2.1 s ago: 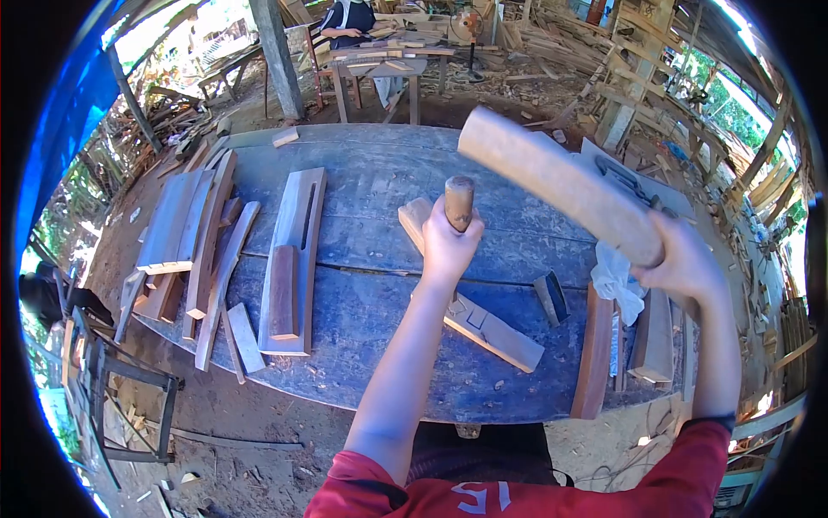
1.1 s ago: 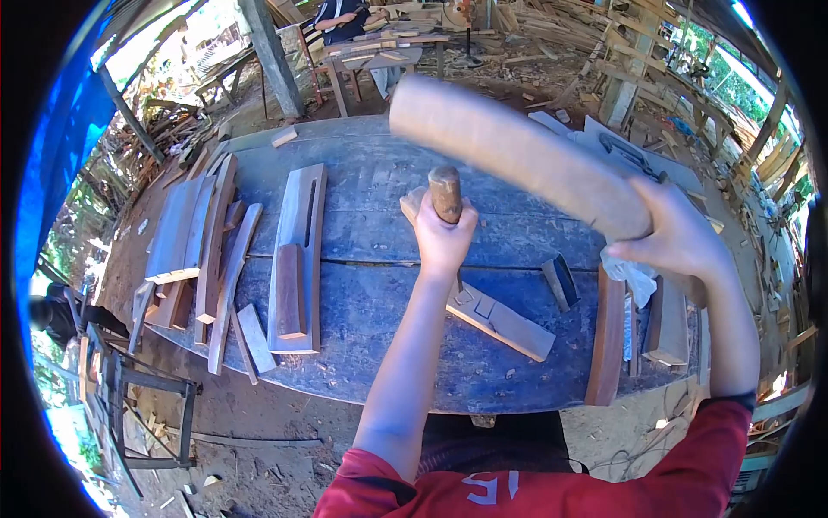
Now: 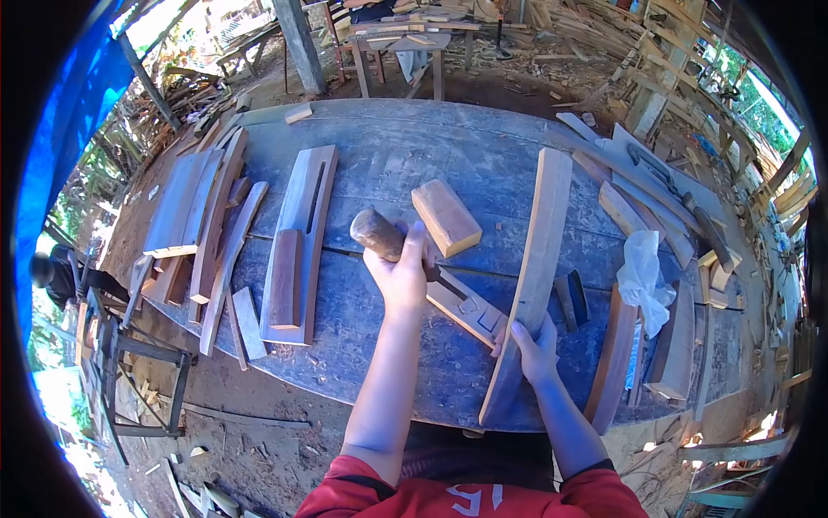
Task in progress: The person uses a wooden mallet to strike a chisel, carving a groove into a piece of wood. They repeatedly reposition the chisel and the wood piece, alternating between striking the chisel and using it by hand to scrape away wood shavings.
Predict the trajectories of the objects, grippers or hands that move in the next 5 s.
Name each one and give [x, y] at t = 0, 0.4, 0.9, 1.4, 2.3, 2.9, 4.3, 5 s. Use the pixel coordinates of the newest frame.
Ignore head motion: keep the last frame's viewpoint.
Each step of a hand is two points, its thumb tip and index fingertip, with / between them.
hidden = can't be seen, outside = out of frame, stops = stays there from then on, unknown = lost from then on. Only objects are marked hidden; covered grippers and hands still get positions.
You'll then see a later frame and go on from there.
wooden-handled chisel: [404, 251] [400, 258] [417, 241] [463, 215] [474, 224] [459, 222] [443, 245] [425, 267]
long wooden bar mallet: [532, 285] [531, 286] [529, 285] [611, 223] [592, 205] [573, 150] [546, 267] [546, 267]
wood piece with carved square groove: [475, 313] [475, 314] [477, 314] [489, 334] [489, 334] [489, 334] [505, 318] [503, 316]
left hand: [420, 226]/[408, 230] [415, 234]/[402, 236] [439, 222]/[430, 229] [482, 211]/[473, 206] [494, 217]/[481, 219] [482, 217]/[475, 215] [464, 215]/[451, 231] [425, 230]/[423, 246]
right hand: [514, 322]/[516, 312] [517, 320]/[513, 315] [515, 320]/[514, 312] [580, 317]/[606, 272] [678, 312]/[683, 243] [650, 246]/[667, 164] [522, 300]/[531, 283] unknown

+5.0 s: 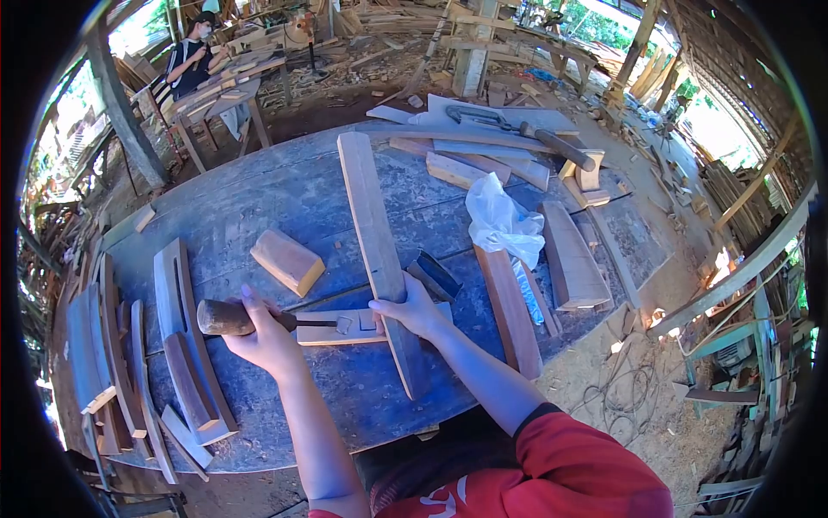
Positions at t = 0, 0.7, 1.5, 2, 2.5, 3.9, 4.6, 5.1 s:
wooden-handled chisel: [259, 320] [251, 323] [272, 278] [305, 261] [299, 266] [257, 320] [243, 321] [261, 292]
long wooden bar mallet: [380, 263] [380, 263] [378, 264] [399, 242] [514, 97] [387, 253] stops
left hand: [242, 289]/[249, 303] [242, 293]/[240, 308] [284, 250]/[270, 257] [321, 247]/[300, 250] [313, 251]/[294, 254] [260, 291]/[252, 303] [232, 293]/[232, 306] [265, 266]/[253, 276]

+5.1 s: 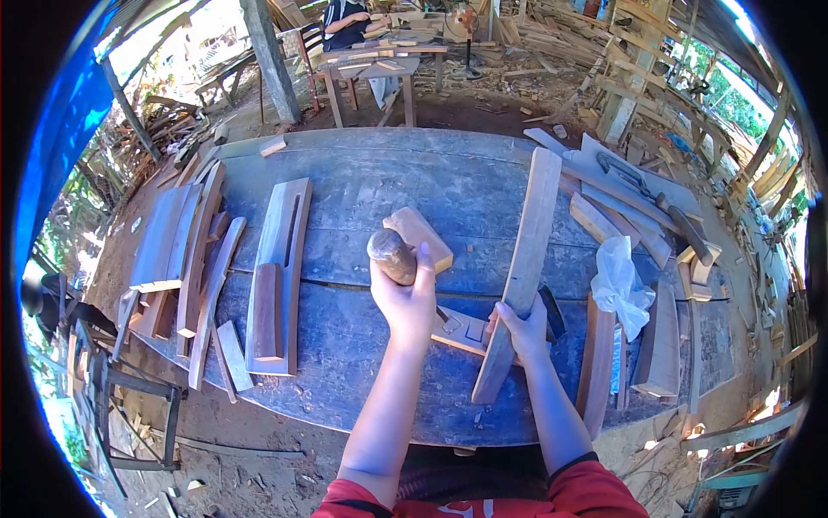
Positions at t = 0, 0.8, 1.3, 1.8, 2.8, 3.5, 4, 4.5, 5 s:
wooden-handled chisel: [404, 269] [441, 261] [449, 251] [450, 256] [380, 273] [384, 271] [394, 268] [402, 258] [424, 251]
long wooden bar mallet: [523, 275] [522, 273] [572, 222] [597, 209] [506, 287] stops
left hand: [419, 248]/[402, 251] [462, 247]/[442, 241] [471, 247]/[448, 239] [470, 251]/[448, 245] [392, 247]/[382, 257] [396, 245]/[386, 255] [410, 242]/[397, 248] [418, 236]/[404, 242] [448, 236]/[431, 232]
right hand: [498, 304]/[510, 293] [491, 313]/[510, 291] [614, 331]/[627, 270] [632, 338]/[649, 282] [501, 303]/[498, 301] stops

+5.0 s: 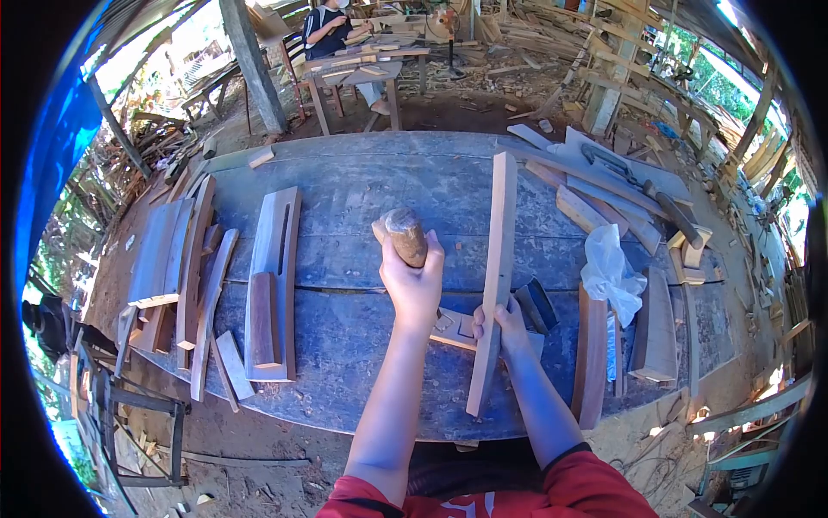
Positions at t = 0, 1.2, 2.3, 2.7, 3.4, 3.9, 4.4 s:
wooden-handled chisel: [410, 250] [435, 249] [399, 247] [370, 261] [371, 259] [388, 257] [392, 254]
long wooden bar mallet: [495, 282] [614, 207] [500, 273] [495, 269] stops
wood piece with carved square groove: [466, 332] [521, 352] [471, 328] stops
left hand: [432, 234]/[415, 231] [454, 233]/[442, 229] [416, 227]/[403, 228] [365, 232]/[360, 243] [368, 229]/[369, 242] [395, 229]/[391, 243] [403, 228]/[400, 241]
right hand: [491, 306]/[488, 298] [622, 332]/[639, 269] [490, 288]/[490, 286] [485, 293]/[487, 287] stops

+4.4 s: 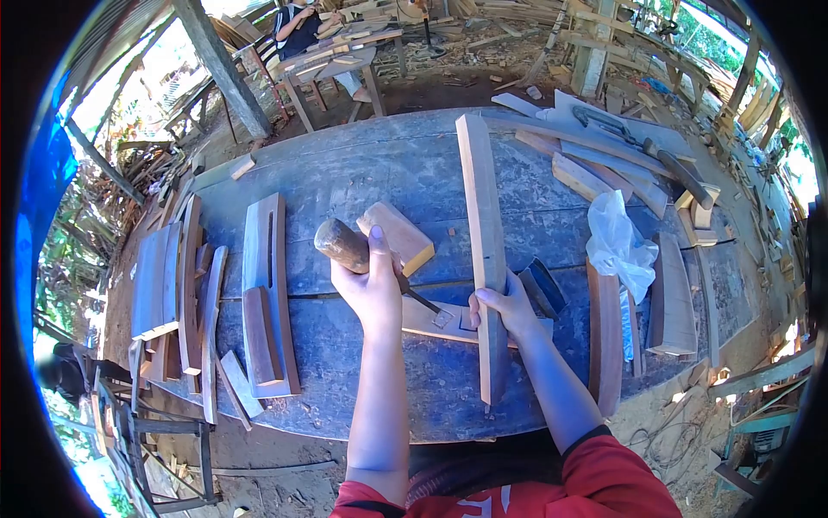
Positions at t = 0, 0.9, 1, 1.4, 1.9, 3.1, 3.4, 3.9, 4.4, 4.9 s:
wooden-handled chisel: [366, 260] [402, 226] [403, 227] [406, 230] [400, 240] [378, 259] [361, 268] [360, 262] [375, 245] [345, 276]
long wooden bar mallet: [488, 256] [533, 209] [564, 167] [624, 93] [548, 173] [481, 266] stops
left hand: [374, 229]/[374, 244] [427, 211]/[414, 217] [426, 212]/[414, 219] [423, 217]/[412, 223] [417, 224]/[406, 226] [400, 239]/[392, 245] [379, 255]/[374, 262] [367, 229]/[369, 247] [398, 227]/[391, 231] [349, 238]/[355, 258]
right hand: [477, 290]/[480, 275] [528, 290]/[540, 237] [581, 278]/[591, 206] [676, 258]/[681, 179] [634, 281]/[633, 212] [478, 310]/[476, 294] stops

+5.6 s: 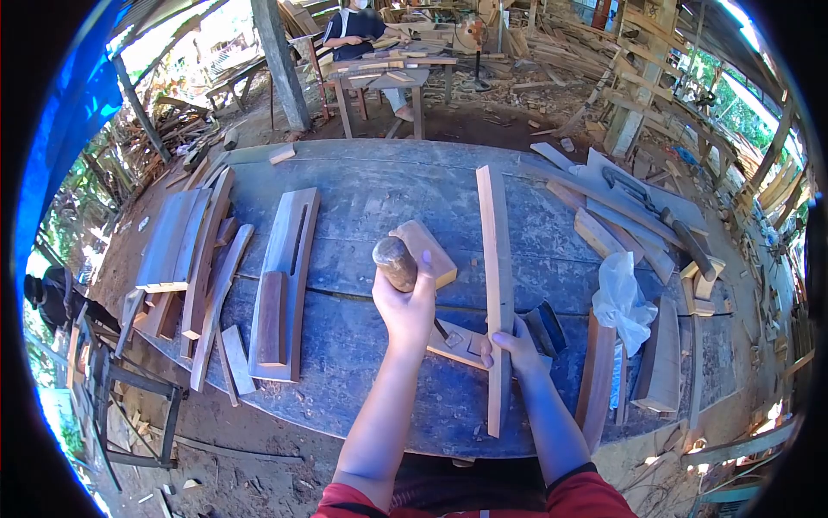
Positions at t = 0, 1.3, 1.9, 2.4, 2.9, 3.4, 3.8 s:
wooden-handled chisel: [405, 278] [441, 264] [441, 272] [435, 276] [389, 284] [382, 286] [393, 281]
long wooden bar mallet: [499, 298] [565, 240] [533, 257] [515, 295] [501, 301] stops
left hand: [419, 254]/[413, 265] [460, 258]/[451, 259] [459, 265]/[448, 260] [456, 266]/[445, 263] [410, 265]/[401, 268] [394, 257]/[384, 270] [413, 255]/[395, 263]
right hand: [492, 335]/[491, 323] [636, 342]/[638, 284] [611, 348]/[618, 292] [502, 324]/[504, 314] [496, 326]/[488, 317] stops

